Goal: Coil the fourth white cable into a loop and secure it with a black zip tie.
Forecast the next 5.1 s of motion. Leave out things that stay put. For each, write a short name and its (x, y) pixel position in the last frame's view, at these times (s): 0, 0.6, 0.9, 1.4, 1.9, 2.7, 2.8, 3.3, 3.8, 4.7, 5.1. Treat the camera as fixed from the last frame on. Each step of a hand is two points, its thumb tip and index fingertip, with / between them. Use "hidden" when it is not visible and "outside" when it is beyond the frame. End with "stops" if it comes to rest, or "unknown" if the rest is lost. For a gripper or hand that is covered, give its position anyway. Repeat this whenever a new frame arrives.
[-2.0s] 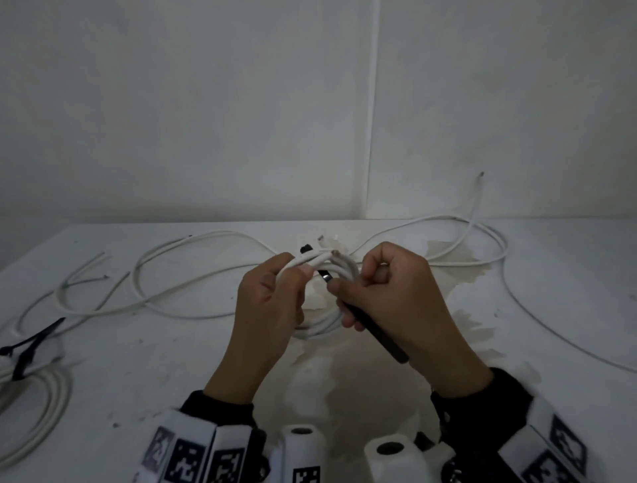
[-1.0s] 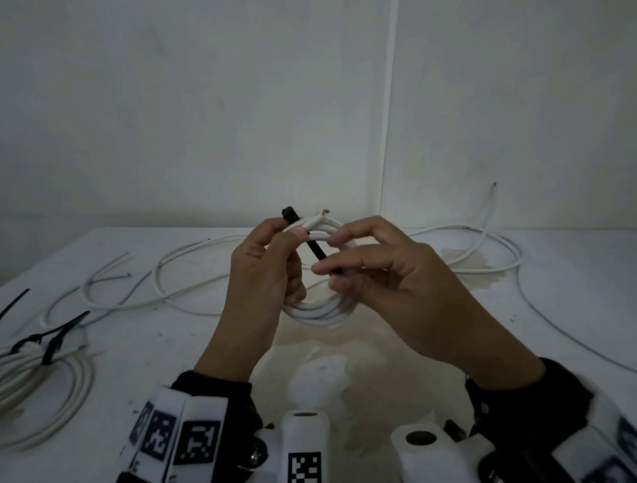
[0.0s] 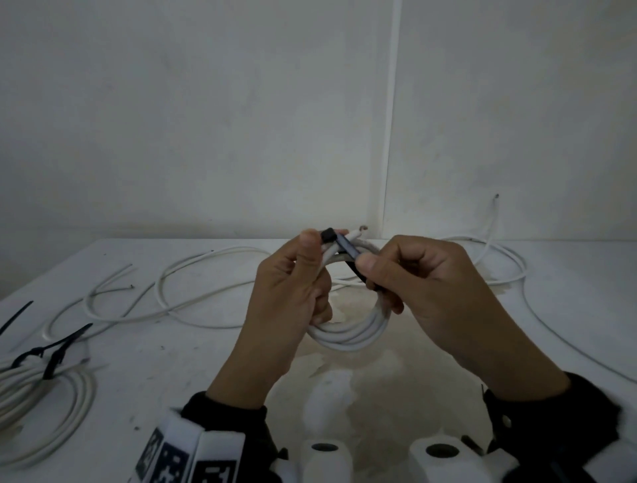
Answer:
coiled white cable: (346, 297) (346, 297) (347, 297) (345, 297) (355, 304) (345, 294) (351, 298) (347, 308) (382, 344) (397, 343) (384, 338)
black zip tie: (346, 251) (342, 253) (346, 253) (344, 252) (354, 257) (341, 247) (344, 248) (353, 263) (406, 272) (410, 262) (405, 254)
left hand: (318, 233)/(356, 244) (321, 228)/(348, 259) (328, 231)/(359, 251) (328, 230)/(355, 247) (350, 242)/(373, 253) (327, 231)/(351, 230) (339, 236)/(360, 234) (357, 254)/(372, 253) (405, 289)/(421, 294) (411, 269)/(423, 307) (403, 275)/(419, 288)
right hand: (365, 260)/(372, 290) (355, 267)/(363, 293) (352, 262)/(372, 292) (358, 260)/(365, 287) (362, 255)/(361, 275) (353, 263)/(350, 272) (349, 264)/(354, 278) (392, 239)/(384, 246) (404, 221)/(404, 245) (390, 236)/(404, 228) (381, 247)/(391, 249)

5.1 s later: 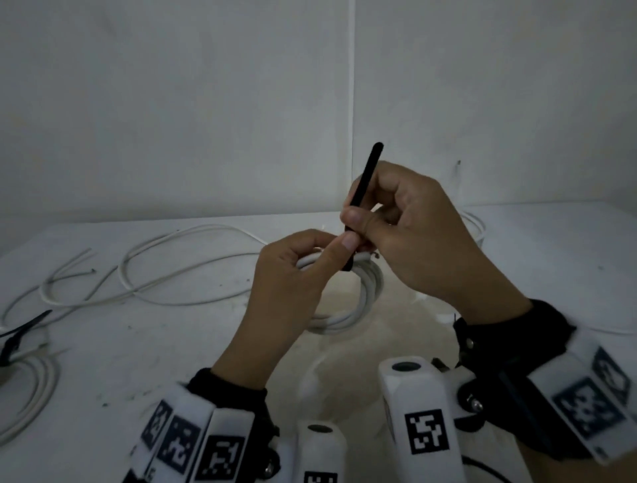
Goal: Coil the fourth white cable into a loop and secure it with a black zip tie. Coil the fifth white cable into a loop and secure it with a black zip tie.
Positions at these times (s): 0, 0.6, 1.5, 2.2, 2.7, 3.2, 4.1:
coiled white cable: (338, 293) (332, 295) (328, 294) (283, 257) (99, 344) (6, 400) outside
black zip tie: (356, 211) (352, 205) (353, 190) (273, 167) (143, 215) (44, 313) hidden
left hand: (356, 232)/(369, 243) (355, 230)/(361, 247) (362, 230)/(363, 247) (260, 239)/(293, 238) (164, 266)/(168, 254) (41, 338)/(59, 337) (50, 316)/(49, 303)
right hand: (335, 206)/(342, 207) (332, 207)/(341, 207) (340, 187)/(348, 188) (329, 185)/(306, 215) (230, 233)/(206, 232) (100, 298)/(162, 249) (248, 312)/(269, 278)

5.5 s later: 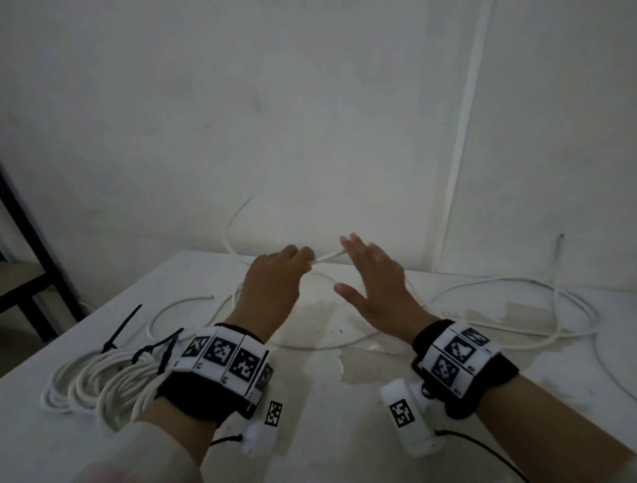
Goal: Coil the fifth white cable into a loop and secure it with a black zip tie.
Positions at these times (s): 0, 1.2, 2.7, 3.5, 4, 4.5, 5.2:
long white cable: (330, 256) (470, 276) hidden hidden hidden hidden hidden
left hand: (300, 275)/(305, 272) (269, 270)/(292, 269) (350, 276)/(365, 319) (339, 277)/(359, 312) (339, 284)/(355, 298) (345, 318)/(356, 328) (364, 309)/(376, 312)
right hand: (338, 285)/(343, 237) (511, 264)/(484, 233) (376, 272)/(378, 291) (401, 280)/(382, 300) (401, 281)/(387, 283) (401, 289)/(403, 301) (416, 284)/(419, 295)

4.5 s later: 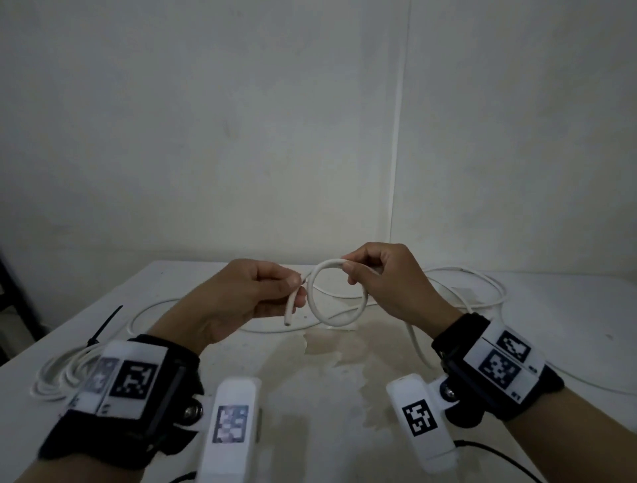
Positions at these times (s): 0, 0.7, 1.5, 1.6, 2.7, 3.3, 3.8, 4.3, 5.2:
long white cable: (335, 292) (340, 288) (340, 301) (344, 302) (339, 291) (313, 281) (280, 270) (278, 273) (335, 310)
left hand: (298, 281)/(305, 287) (308, 268)/(317, 271) (323, 285)/(325, 285) (331, 298)/(334, 290) (307, 265)/(330, 290) (284, 256)/(295, 277) (250, 248)/(256, 268) (259, 246)/(266, 268) (329, 271)/(328, 303)
right hand: (339, 261)/(339, 267) (347, 255)/(347, 260) (348, 270)/(351, 280) (352, 271)/(356, 280) (353, 262)/(358, 272) (366, 256)/(365, 260) (403, 239)/(400, 242) (321, 315)/(326, 324) (337, 268)/(334, 277)

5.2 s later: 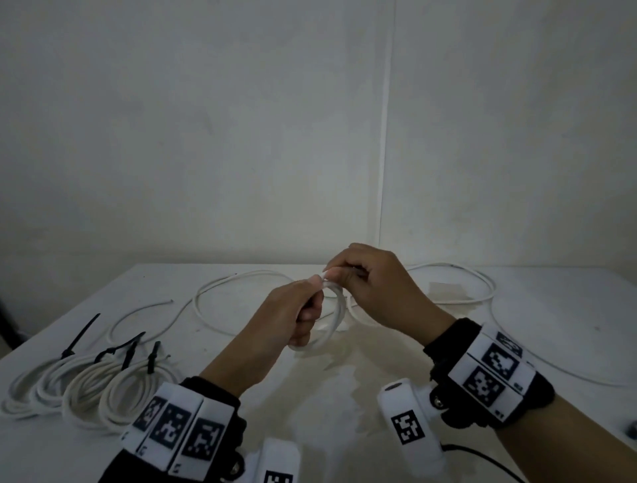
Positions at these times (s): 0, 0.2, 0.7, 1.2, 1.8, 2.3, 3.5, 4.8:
long white cable: (322, 314) (326, 302) (339, 293) (294, 271) (242, 259) (321, 280) (327, 285) (330, 299)
left hand: (316, 273)/(316, 308) (311, 268)/(311, 298) (315, 262)/(330, 284) (260, 240)/(267, 260) (210, 238)/(223, 252) (305, 273)/(314, 299) (294, 240)/(308, 275) (290, 261)/(312, 295)
right hand: (324, 269)/(322, 279) (331, 258)/(321, 287) (341, 246)/(345, 273) (363, 256)/(345, 248) (308, 322)/(312, 324) (297, 315)/(309, 315) (343, 257)/(338, 258) (344, 259)/(328, 254)

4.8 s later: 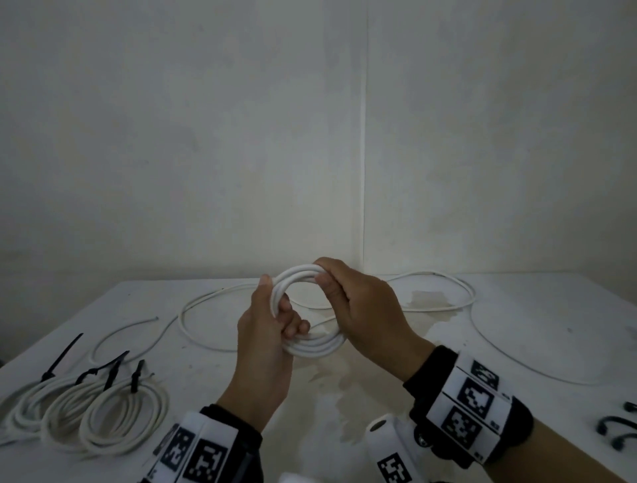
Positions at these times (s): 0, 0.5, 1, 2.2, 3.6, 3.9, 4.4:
long white cable: (309, 311) (309, 307) (316, 325) (319, 314) (330, 313) (345, 316) (362, 317)
left hand: (270, 275)/(291, 307) (277, 260)/(283, 298) (297, 272)/(296, 313) (288, 264)/(295, 307) (319, 279)/(327, 299) (332, 276)/(346, 295) (354, 279)/(369, 295)
right hand: (319, 272)/(307, 267) (330, 272)/(307, 259) (333, 281)/(308, 272) (323, 269)/(314, 298) (351, 269)/(337, 292) (373, 265)/(349, 290) (379, 268)/(363, 279)

